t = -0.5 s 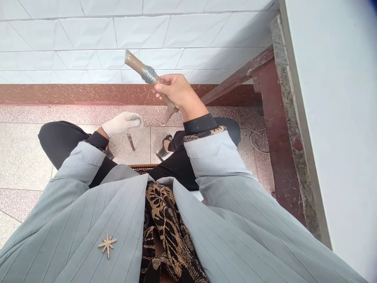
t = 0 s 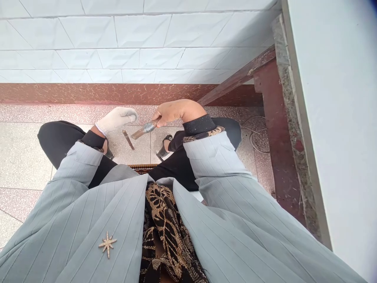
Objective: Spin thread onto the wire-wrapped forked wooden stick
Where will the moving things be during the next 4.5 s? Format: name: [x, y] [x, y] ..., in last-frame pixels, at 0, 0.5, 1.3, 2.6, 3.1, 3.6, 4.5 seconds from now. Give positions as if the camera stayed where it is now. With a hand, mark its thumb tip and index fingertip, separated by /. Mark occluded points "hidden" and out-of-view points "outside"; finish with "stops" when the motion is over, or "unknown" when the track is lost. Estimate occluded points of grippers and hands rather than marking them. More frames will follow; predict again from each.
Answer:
wire-wrapped forked wooden stick: [153, 124] [154, 71] [147, 98] [149, 78] [150, 126] [144, 106] [146, 106]
small wooden bobbin stick: [128, 140] [129, 141] hidden [119, 128] [134, 142] [119, 126] hidden
right hand: [159, 126]/[156, 128] [150, 83]/[150, 84] [151, 110]/[146, 108] [149, 90]/[152, 92] [156, 127]/[151, 128] [149, 113]/[143, 110] [150, 116]/[139, 108]

